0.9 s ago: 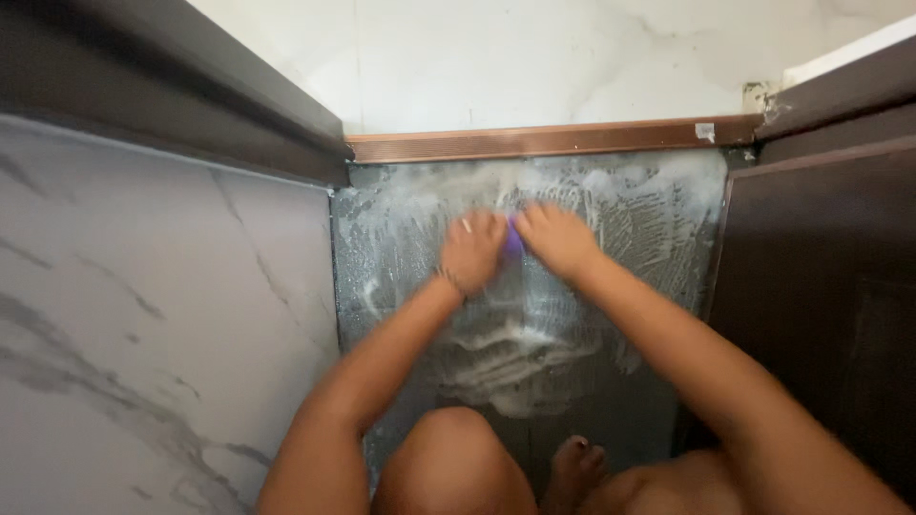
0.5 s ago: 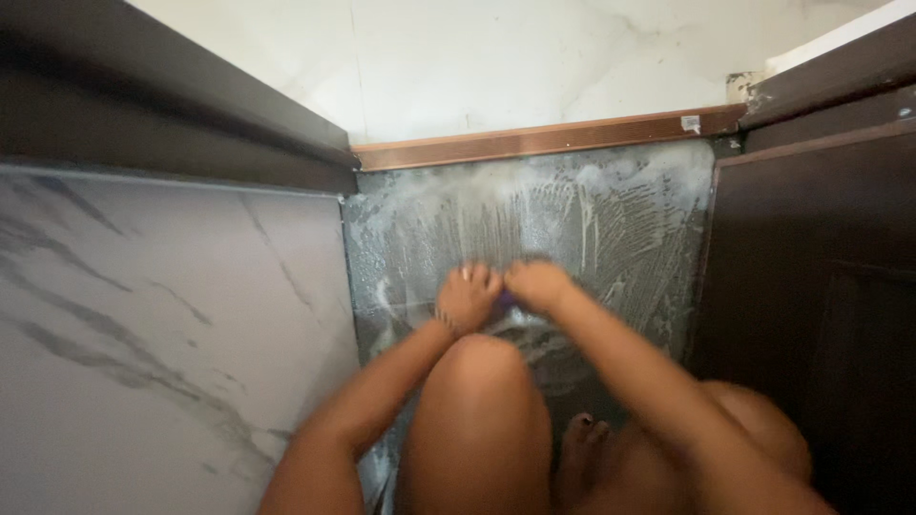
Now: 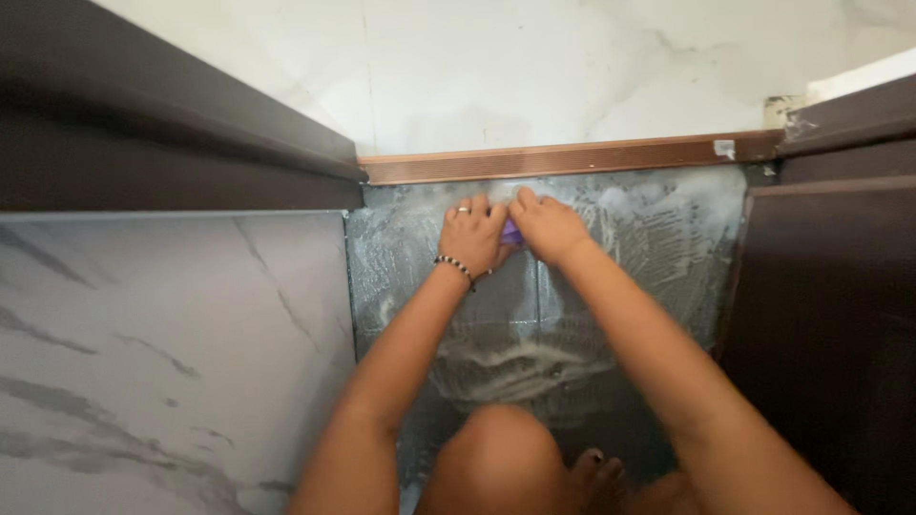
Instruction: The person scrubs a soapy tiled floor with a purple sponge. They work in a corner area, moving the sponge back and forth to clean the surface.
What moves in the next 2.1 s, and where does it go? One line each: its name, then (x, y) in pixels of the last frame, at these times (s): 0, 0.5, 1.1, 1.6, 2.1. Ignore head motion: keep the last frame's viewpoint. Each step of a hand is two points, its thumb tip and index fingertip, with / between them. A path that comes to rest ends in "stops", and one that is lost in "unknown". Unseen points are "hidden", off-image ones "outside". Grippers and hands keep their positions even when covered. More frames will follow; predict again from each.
purple sponge: (511, 232) (502, 278) (480, 295) (473, 292) (441, 229)
left hand: (519, 248)/(503, 219) (500, 263)/(497, 260) (473, 281)/(472, 278) (464, 279)/(462, 278) (430, 219)/(429, 223)
right hand: (522, 223)/(520, 220) (517, 274)/(518, 264) (499, 278)/(492, 275) (493, 275)/(490, 275) (457, 217)/(463, 223)

